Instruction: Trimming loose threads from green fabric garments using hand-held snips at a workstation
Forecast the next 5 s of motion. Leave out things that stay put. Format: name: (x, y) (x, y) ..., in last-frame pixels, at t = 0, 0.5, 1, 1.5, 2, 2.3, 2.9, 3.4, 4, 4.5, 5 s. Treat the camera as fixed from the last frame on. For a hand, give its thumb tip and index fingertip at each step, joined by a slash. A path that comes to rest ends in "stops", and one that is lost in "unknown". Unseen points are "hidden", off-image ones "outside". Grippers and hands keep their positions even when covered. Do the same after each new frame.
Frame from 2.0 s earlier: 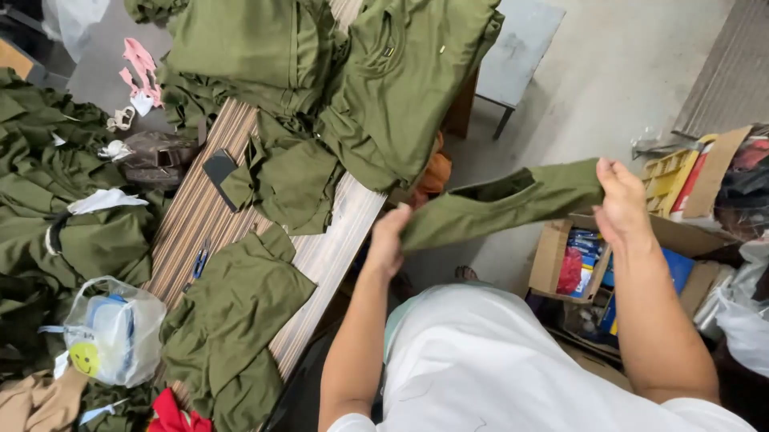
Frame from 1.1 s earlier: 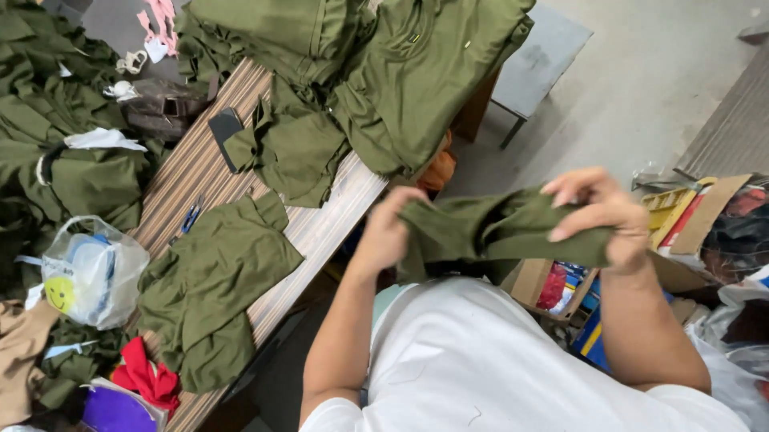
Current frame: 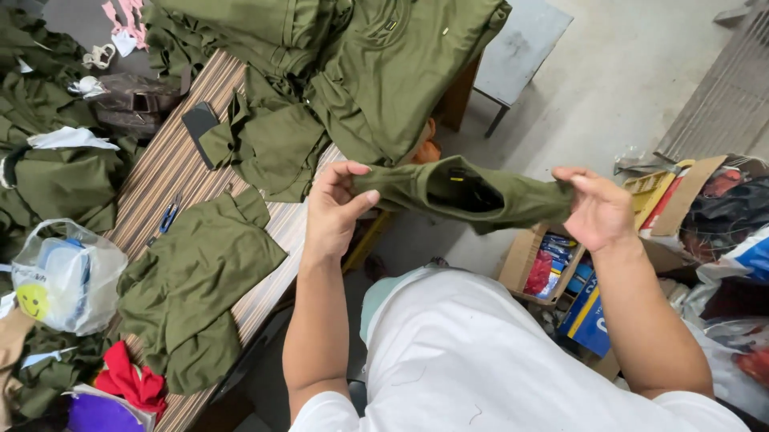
olive green T-shirt: (463, 194) (450, 152) (456, 191) (431, 254) (444, 200) (414, 234) (436, 161) (435, 71) (438, 78) (443, 62) (444, 85)
left hand: (373, 192)/(359, 172) (320, 142)/(317, 127) (311, 185)/(307, 186) (280, 245)/(273, 236) (243, 85)/(299, 86) (311, 200)/(318, 200) (260, 164)/(252, 165) (224, 45)/(231, 50) (391, 140)/(386, 143) (401, 128)/(384, 102) (257, 201)/(254, 190)
right hand: (576, 183)/(572, 174) (581, 144)/(571, 124) (610, 177)/(575, 165) (556, 298)/(543, 234) (592, 255)/(568, 252) (500, 207)/(496, 200) (604, 50)/(595, 53) outside outside (370, 85)/(364, 63) (364, 99)/(362, 58)

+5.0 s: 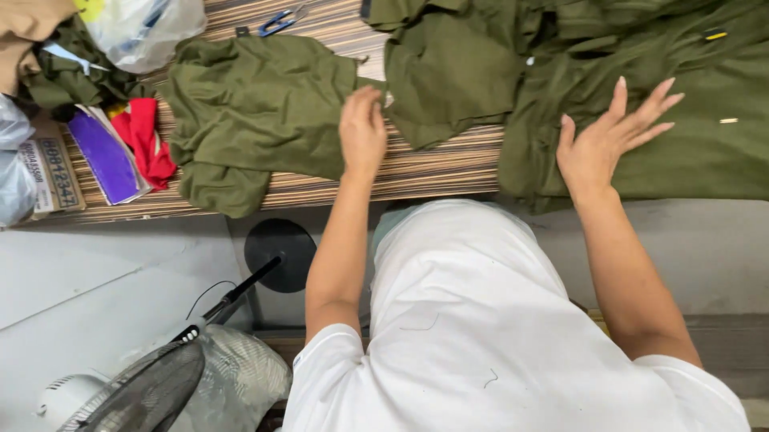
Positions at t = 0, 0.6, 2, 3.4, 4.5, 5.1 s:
olive green T-shirt: (262, 114) (262, 114) (202, 73) (362, 128) (307, 130) (277, 138)
blue-handled thread snips: (280, 22) (282, 15) (64, 115) (216, 129) (281, 178) (238, 161)
left hand: (373, 106)/(380, 93) (282, 26)/(276, 7) (67, 86)/(72, 96) (231, 135)/(223, 147) (302, 182)/(304, 165) (268, 154)/(255, 142)
right hand: (567, 112)/(622, 81) (406, 137)/(419, 104) (368, 110)/(377, 111) (524, 175)/(533, 165) (285, 148)/(285, 124) (260, 168)/(247, 122)

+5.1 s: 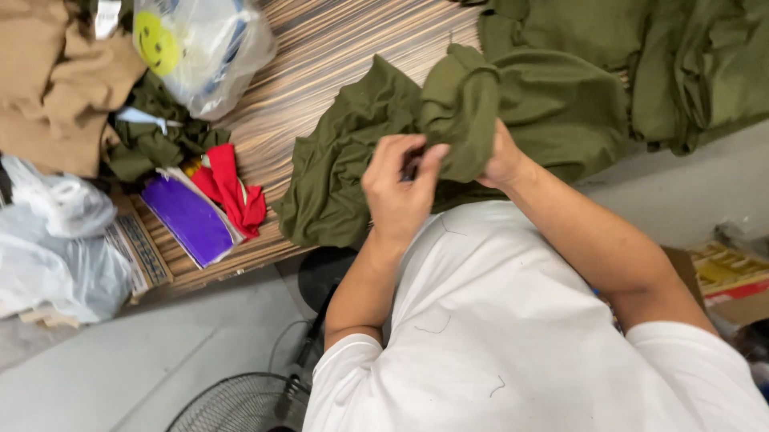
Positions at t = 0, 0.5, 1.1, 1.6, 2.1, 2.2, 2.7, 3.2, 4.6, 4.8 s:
olive green T-shirt: (457, 126) (442, 132) (471, 132) (537, 166) (472, 163) (489, 170) (484, 121) (497, 120) (495, 119) (499, 113)
blue-handled thread snips: (411, 166) (271, 189) (518, 141) (502, 169) (467, 166) (467, 126) (581, 116) (594, 114) (585, 117) (583, 112)
left hand: (441, 148)/(425, 140) (301, 157)/(292, 154) (537, 144)/(530, 134) (529, 188)/(528, 183) (513, 186)/(498, 170) (507, 140)/(490, 131) (584, 132)/(587, 99) (594, 132)/(595, 96) (590, 130)/(588, 95) (581, 125)/(583, 87)
right hand: (442, 165)/(412, 119) (599, 135)/(550, 80) (620, 147)/(599, 139) (642, 196)/(635, 198) (572, 189)/(561, 167) (563, 150)/(564, 143) (591, 111)/(572, 95) (611, 111)/(579, 100) (577, 132)/(564, 115) (582, 131)/(577, 119)

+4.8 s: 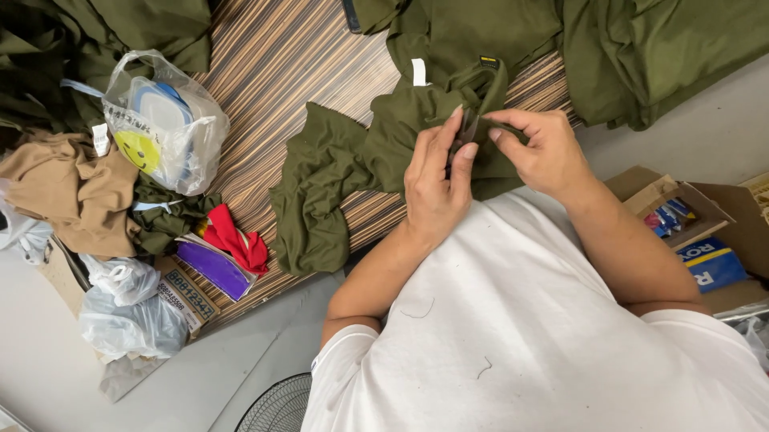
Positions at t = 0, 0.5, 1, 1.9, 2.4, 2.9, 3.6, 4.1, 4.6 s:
olive green T-shirt: (394, 146) (385, 151) (377, 154) (372, 153) (350, 172) (347, 167) (342, 186) (381, 146) (349, 198)
blue-handled thread snips: (464, 134) (440, 141) (443, 131) (459, 132) (457, 147) (411, 152) (458, 217) (418, 176) (376, 185)
left hand: (468, 146)/(455, 111) (448, 146)/(438, 110) (446, 136)/(443, 109) (479, 138)/(481, 126) (469, 147)/(469, 137) (422, 129)/(431, 142) (412, 198)/(425, 211) (431, 177)/(430, 175) (380, 159)/(399, 175)
right hand: (495, 134)/(487, 122) (489, 132)/(475, 126) (487, 131)/(488, 126) (488, 126)/(492, 127) (493, 132)/(483, 121) (504, 132)/(493, 125) (489, 187)/(491, 167) (512, 145)/(511, 152) (510, 142)/(514, 148)

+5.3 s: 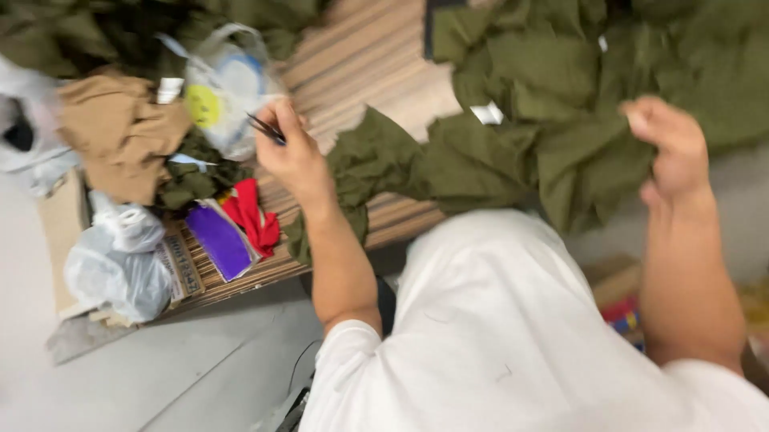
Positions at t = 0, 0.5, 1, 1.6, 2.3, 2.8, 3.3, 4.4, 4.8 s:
olive green T-shirt: (469, 162) (444, 150) (459, 162) (403, 164) (408, 160) (452, 163) (449, 155) (452, 170) (448, 166)
blue-handled thread snips: (267, 128) (493, 152) (464, 152) (467, 165) (480, 142) (445, 124) (422, 99) (427, 132) (413, 121)
left hand: (279, 106)/(292, 118) (517, 161)/(503, 136) (455, 152)/(463, 145) (475, 169)/(470, 166) (494, 148)/(488, 157) (463, 106)/(462, 123) (435, 76)/(436, 91) (450, 125)/(458, 141) (433, 112)/(442, 129)
right hand: (633, 118)/(629, 119) (589, 137)/(580, 140) (565, 146)/(565, 155) (470, 189)/(479, 176) (495, 188)/(495, 174) (515, 184)/(513, 176) (496, 188)/(495, 176) (499, 199)/(502, 200) (499, 196)/(496, 200)

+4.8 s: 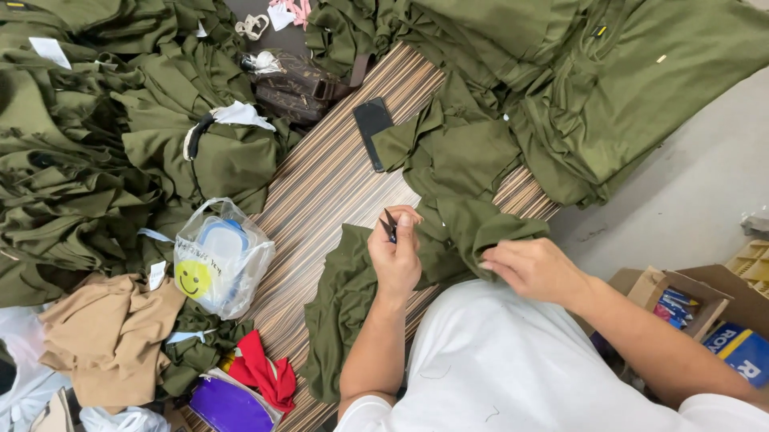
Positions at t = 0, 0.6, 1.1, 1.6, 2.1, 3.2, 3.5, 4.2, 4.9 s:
olive green T-shirt: (433, 252) (412, 244) (396, 250) (395, 232) (381, 236) (444, 246) (414, 267) (504, 252) (497, 252)
blue-handled thread snips: (390, 227) (464, 274) (459, 258) (436, 249) (417, 221) (406, 228) (436, 224) (498, 229) (506, 200)
left hand: (404, 214)/(416, 224) (457, 283)/(451, 279) (470, 263)/(470, 261) (450, 250)/(451, 249) (432, 209)/(436, 223) (403, 203)/(415, 213) (458, 218)/(468, 222) (503, 232)/(485, 236) (527, 200)/(513, 214)
right hand: (487, 261)/(486, 264) (493, 278)/(497, 280) (482, 267)/(489, 272) (500, 252)/(498, 252) (462, 241)/(472, 250) (482, 242)/(476, 248) (498, 262)/(500, 267) (544, 238)/(547, 234) (524, 222)/(519, 226)

